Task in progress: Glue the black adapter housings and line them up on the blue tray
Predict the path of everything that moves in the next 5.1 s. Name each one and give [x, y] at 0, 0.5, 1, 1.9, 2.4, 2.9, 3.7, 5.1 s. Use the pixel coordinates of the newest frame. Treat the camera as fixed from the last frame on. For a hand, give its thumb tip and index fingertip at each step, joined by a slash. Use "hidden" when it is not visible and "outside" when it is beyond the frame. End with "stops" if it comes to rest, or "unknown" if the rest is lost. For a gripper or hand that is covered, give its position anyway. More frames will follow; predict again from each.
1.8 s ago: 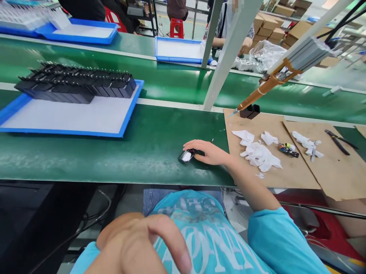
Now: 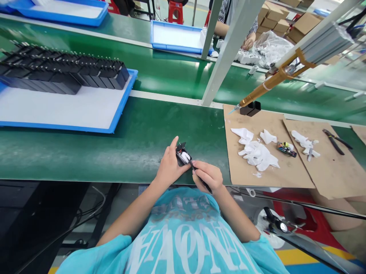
hanging orange glue dispenser: [279, 77] [279, 77] [279, 77] [278, 77] [279, 84] [281, 98] [286, 98] hidden
black adapter with plug lid: [183, 156] [177, 156] [165, 148] [169, 151] [168, 152] [167, 154] [174, 156] [177, 153]
black tweezers: [200, 177] [218, 165] [214, 152] [214, 155] stops
left hand: [189, 162]/[177, 137] [183, 164]/[174, 140] [149, 141]/[172, 143] [179, 160]/[176, 139] [184, 160]/[184, 156] [163, 153]/[158, 140] [178, 160]/[173, 153] [181, 157]/[177, 150]
right hand: [195, 172]/[193, 175] [211, 164]/[215, 161] [217, 156]/[209, 147] [254, 98]/[261, 87] [252, 103]/[261, 93] [254, 108]/[247, 96] [241, 127]/[216, 116] [249, 131]/[218, 110]

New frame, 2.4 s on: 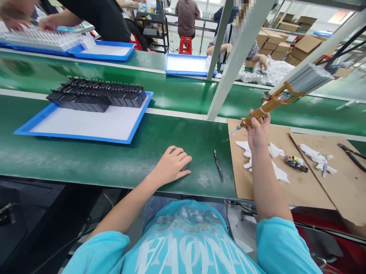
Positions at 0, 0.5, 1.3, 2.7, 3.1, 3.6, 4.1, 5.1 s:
hanging orange glue dispenser: [273, 104] [270, 117] [250, 123] [242, 123] [264, 124] [277, 125] [275, 125] [275, 129]
black adapter with plug lid: [176, 162] [175, 163] [181, 166] [184, 163] [178, 158] [183, 160] [177, 160] [165, 161]
left hand: [190, 170]/[190, 166] [171, 162]/[167, 150] [185, 170]/[181, 163] [187, 167]/[184, 160] [184, 161]/[183, 149] [181, 163]/[187, 148] [185, 162]/[187, 157] [160, 153]/[168, 149]
right hand: [252, 118]/[261, 109] [252, 124]/[246, 113] [235, 140]/[216, 131] [242, 144]/[217, 126] [257, 143]/[233, 131] [262, 144]/[238, 133] [264, 144]/[242, 133] [270, 144]/[252, 132]

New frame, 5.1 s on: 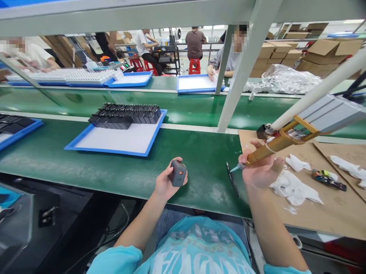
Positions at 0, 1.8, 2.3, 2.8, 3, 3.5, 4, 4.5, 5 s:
hanging orange glue dispenser: [281, 142] [304, 124] [333, 94] stops
green circuit board with plug lid: [328, 180] [328, 180] [328, 180] [326, 174] [337, 173] [297, 178] [287, 173] stops
right hand: [284, 156]/[263, 143] [254, 145]/[263, 137] [265, 155]/[277, 139] [318, 168]/[318, 165] [339, 168]/[329, 161] [323, 179]/[286, 163] [294, 177]/[291, 164] [290, 180]/[292, 166] [292, 182]/[294, 167]

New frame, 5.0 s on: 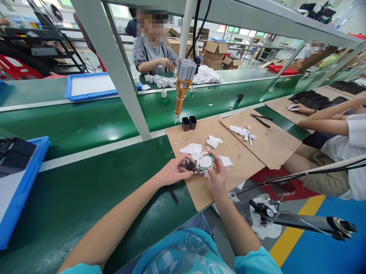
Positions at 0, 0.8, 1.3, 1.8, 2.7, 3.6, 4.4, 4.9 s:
green circuit board with plug lid: [204, 162] [205, 164] [204, 163] [204, 164] [192, 171] [185, 175] [189, 160] [189, 160]
left hand: [194, 174]/[194, 165] [187, 168]/[195, 164] [188, 173]/[198, 174] [187, 167]/[183, 158] [194, 182]/[192, 154] [185, 157]/[189, 159] [195, 175]/[190, 150] [193, 173]/[188, 150]
right hand: [209, 169]/[209, 153] [206, 175]/[211, 155] [206, 173]/[210, 154] [207, 172]/[208, 153] [196, 173]/[194, 156] [190, 178]/[182, 158] [187, 163]/[186, 152] [192, 161]/[189, 152]

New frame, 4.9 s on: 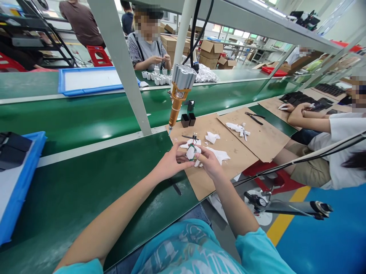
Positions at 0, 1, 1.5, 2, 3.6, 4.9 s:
green circuit board with plug lid: [192, 151] [210, 157] [211, 162] [209, 161] [208, 155] [154, 168]
empty black adapter housing: [185, 120] [185, 120] [185, 120] [185, 120] [140, 171] [140, 188]
black adapter with plug lid: [190, 106] hidden hidden [134, 104] [121, 152] [121, 152]
left hand: [195, 164]/[190, 144] [155, 106]/[150, 104] unknown
right hand: [194, 154]/[190, 146] [218, 157]/[211, 149] [216, 163]/[210, 155] [216, 163]/[210, 155] [213, 158]/[209, 148] [154, 167]/[151, 160]

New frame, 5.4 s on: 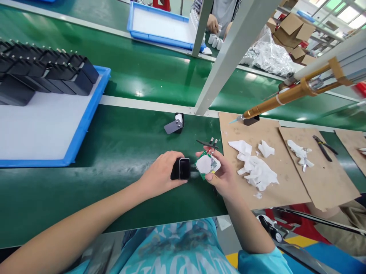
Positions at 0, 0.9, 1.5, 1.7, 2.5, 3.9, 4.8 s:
green circuit board with plug lid: [206, 164] [201, 167] [198, 179] [198, 176] [230, 206] [210, 202] [211, 217]
empty black adapter housing: [181, 169] [182, 177] [179, 181] [179, 179] [194, 193] [188, 197] [185, 204]
left hand: [185, 178]/[184, 161] [181, 189]/[189, 165] [187, 190]/[191, 168] [187, 189]/[191, 166] [186, 202]/[199, 179] [187, 207]/[201, 183] [193, 213]/[209, 190]
right hand: [205, 175]/[204, 150] [197, 178]/[199, 157] [190, 194]/[198, 165] [190, 192]/[198, 162] [221, 229]/[248, 196] [196, 221]/[209, 190] [197, 232]/[212, 199]

